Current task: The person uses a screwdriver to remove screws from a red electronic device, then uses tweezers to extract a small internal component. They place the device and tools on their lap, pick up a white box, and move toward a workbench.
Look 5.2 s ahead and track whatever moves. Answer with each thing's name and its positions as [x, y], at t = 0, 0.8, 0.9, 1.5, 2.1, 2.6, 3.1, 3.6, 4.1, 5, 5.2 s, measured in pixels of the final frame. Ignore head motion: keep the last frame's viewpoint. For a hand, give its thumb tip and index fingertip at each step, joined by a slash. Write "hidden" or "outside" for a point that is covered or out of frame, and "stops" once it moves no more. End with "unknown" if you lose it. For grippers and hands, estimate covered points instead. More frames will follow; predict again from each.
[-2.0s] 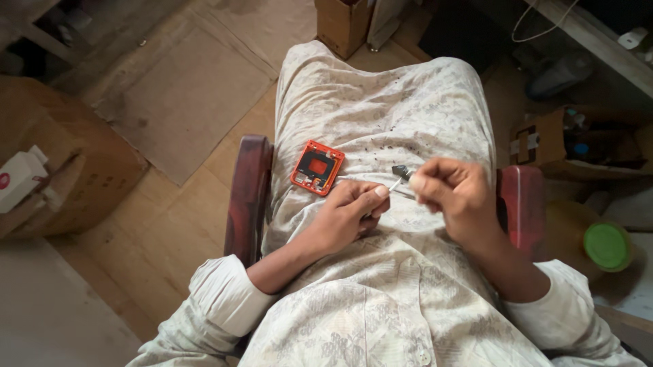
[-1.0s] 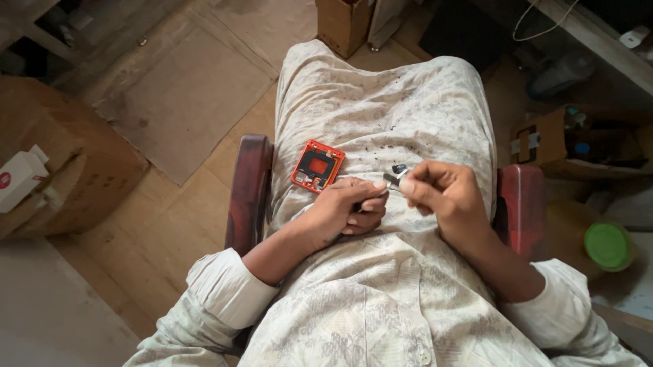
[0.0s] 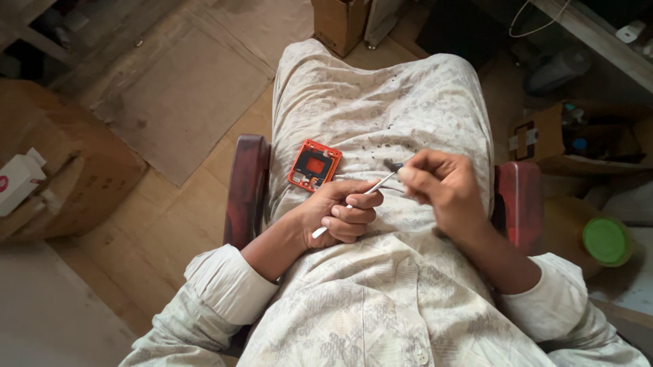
red foldable phone frame: [314, 166] [314, 166] [314, 166] [314, 166] [314, 166] [314, 166] [314, 166] [314, 166] [314, 166] [314, 166] [330, 144]
thin metal pry tool: [354, 203] [367, 196] [367, 206] [388, 187] [393, 185] [394, 181] [389, 177] [385, 178] [398, 173] [401, 160] [443, 173]
yellow-handled blade knife: [399, 168] [408, 162] [393, 180] [396, 181] [402, 175] [432, 181] [429, 141] [415, 153] [403, 163] [410, 167] [411, 168]
left hand: [371, 181]/[346, 202] [376, 181]/[366, 212] [377, 180]/[369, 213] [387, 190]/[390, 209] [387, 187]/[386, 219] [387, 186]/[387, 214] [389, 188]/[384, 185] [397, 184]/[397, 178] [399, 184]/[399, 177] [400, 172]/[399, 166] [356, 145]/[342, 127]
right hand: [404, 177]/[403, 186] [415, 171]/[413, 180] [414, 174]/[412, 182] [418, 174]/[417, 183] [413, 178]/[411, 186] [423, 161]/[421, 169] [439, 145]/[435, 148] [413, 163]/[408, 163] [433, 156]/[421, 154] [416, 150]/[403, 154] [459, 112]/[443, 117]

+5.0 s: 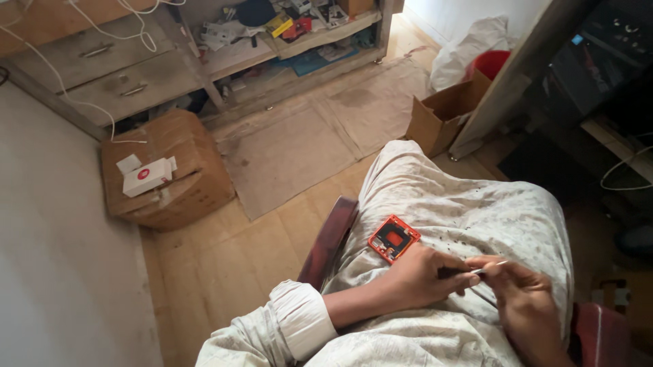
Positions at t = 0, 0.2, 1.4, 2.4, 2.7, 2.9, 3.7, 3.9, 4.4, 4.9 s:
red foldable phone frame: [394, 239] [413, 234] [405, 232] [462, 273] [459, 273] [459, 273] [461, 282] [460, 282] [466, 287] [481, 273]
thin metal pry tool: [477, 272] [519, 302] [486, 261] [503, 313] [510, 313] [509, 310] [513, 332] [513, 335] [510, 338] hidden
left hand: [476, 283]/[475, 276] [435, 243]/[424, 223] [406, 214]/[400, 213] [440, 231]/[487, 262] [442, 234]/[496, 260] [439, 232]/[494, 259] [449, 239]/[497, 265] [449, 239]/[493, 265] [453, 242]/[492, 273] [456, 242]/[502, 281]
right hand: [495, 268]/[479, 268] [548, 246]/[529, 246] [497, 260]/[485, 252] [453, 311]/[499, 242] [454, 325]/[501, 246] [456, 322]/[501, 244] [458, 327]/[503, 260] [455, 326]/[496, 271] [461, 323]/[497, 276] [550, 263]/[550, 260]

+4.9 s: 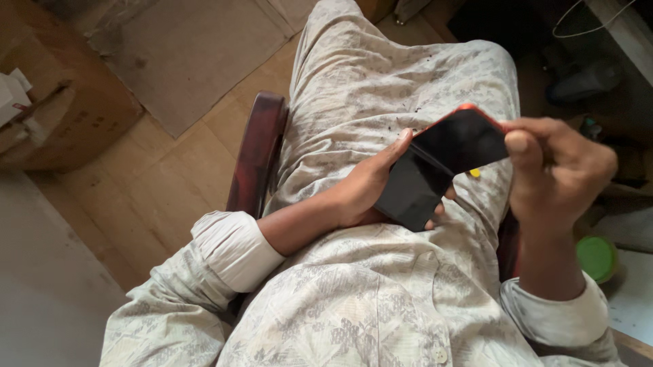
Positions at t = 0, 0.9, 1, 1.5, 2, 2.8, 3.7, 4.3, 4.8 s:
red foldable phone frame: [437, 165] [430, 165] [431, 161] [435, 105] [427, 101] [395, 127] [444, 164] [453, 176] [457, 177]
thin metal pry tool: hidden hidden hidden [497, 164] [492, 165] hidden [533, 175] [545, 173] [551, 181]
left hand: [404, 126]/[454, 161] [403, 118]/[451, 183] [388, 110]/[441, 152] [389, 107]/[395, 85] [365, 64]/[377, 55] [349, 72]/[416, 73] [406, 145]/[422, 143] [413, 151]/[421, 170] [413, 152]/[431, 169]
right hand: [512, 135]/[507, 130] [496, 125]/[479, 118] [493, 122]/[482, 116] [490, 132]/[491, 112] [448, 149]/[469, 125] [421, 193]/[447, 148] [482, 164]/[476, 164] [505, 164]/[488, 165] [504, 174]/[487, 171]

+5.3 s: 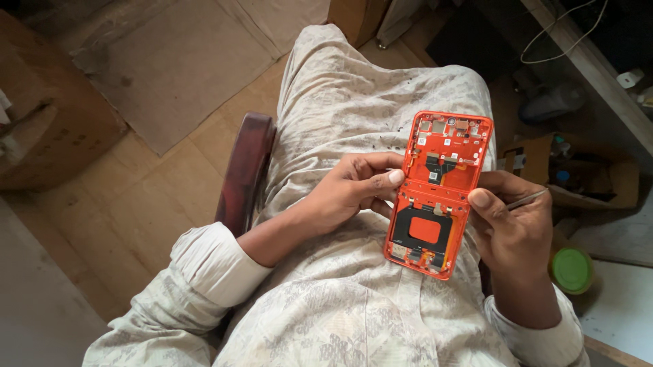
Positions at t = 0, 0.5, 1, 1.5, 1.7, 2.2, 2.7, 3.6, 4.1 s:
red foldable phone frame: [439, 194] [437, 201] [424, 185] [370, 138] [362, 135] [355, 148] [347, 152] stops
thin metal pry tool: [521, 201] [519, 201] [492, 189] [473, 181] [467, 178] [530, 175] outside hidden hidden
yellow-handled blade knife: hidden hidden hidden [432, 179] [438, 171] [503, 172] outside outside outside
left hand: [396, 173]/[417, 174] [399, 179]/[418, 185] [391, 165]/[409, 171] [337, 122]/[358, 118] [332, 114]/[356, 118] [338, 131]/[358, 120] [331, 130]/[351, 134] [330, 129]/[350, 129] [327, 127]/[349, 128]
right hand: [479, 194]/[469, 190] [478, 197]/[467, 194] [487, 172]/[477, 168] [433, 185]/[439, 170] [440, 178]/[447, 172] [518, 162]/[514, 171] outside outside outside

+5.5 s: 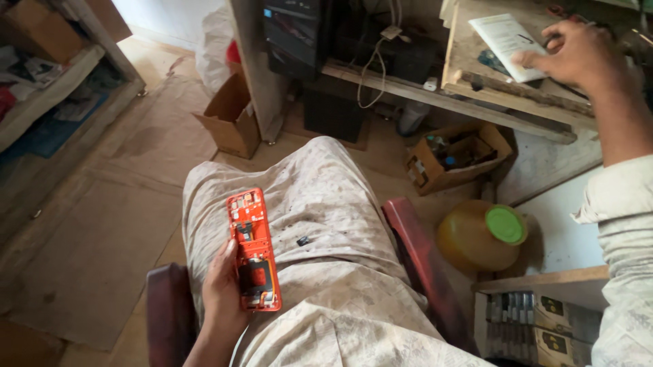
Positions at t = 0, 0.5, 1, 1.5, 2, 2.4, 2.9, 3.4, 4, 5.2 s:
red foldable phone frame: [254, 249] [261, 241] [264, 241] [254, 242] [252, 226] [280, 207] [277, 219] [300, 213] [306, 251] [273, 274]
white CROWN packaging sleeve: [510, 47] [445, 66] [347, 95] [180, 225] [174, 228] [199, 249] [200, 256] [175, 261] [164, 262] [188, 260]
left hand: [231, 243]/[248, 234] [238, 236]/[254, 220] [235, 232]/[256, 223] [220, 238]/[241, 215] [224, 231]/[231, 213] [217, 238]/[185, 217] [208, 238]/[250, 212] [164, 245]/[196, 220] [136, 257]/[179, 222] [153, 257]/[202, 222]

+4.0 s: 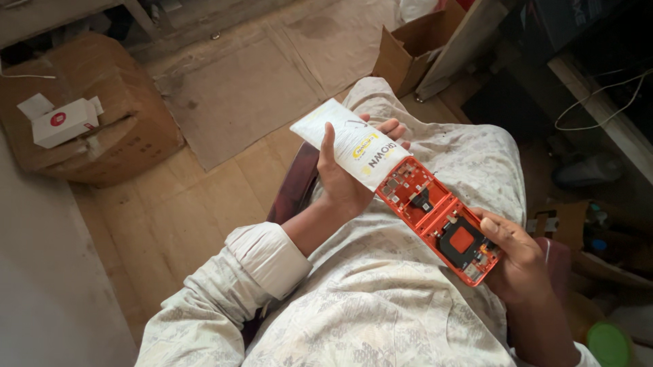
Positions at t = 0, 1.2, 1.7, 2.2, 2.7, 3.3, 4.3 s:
red foldable phone frame: [440, 219] [407, 217] [414, 226] [414, 219] [413, 207] [419, 209] [535, 155]
white CROWN packaging sleeve: [350, 143] [360, 154] [375, 161] [380, 161] [376, 149] [389, 165] [480, 177]
left hand: [324, 123]/[366, 118] [328, 131]/[380, 131] [344, 133]/[403, 138] [352, 136]/[413, 143] [342, 128]/[408, 135] [361, 141]/[421, 152] [407, 159]/[428, 164]
right hand: [490, 220]/[457, 212] [442, 274]/[443, 202] [425, 287]/[412, 193] [423, 280]/[419, 185] [428, 257]/[433, 205] [421, 215]/[457, 173] [534, 175]/[549, 170]

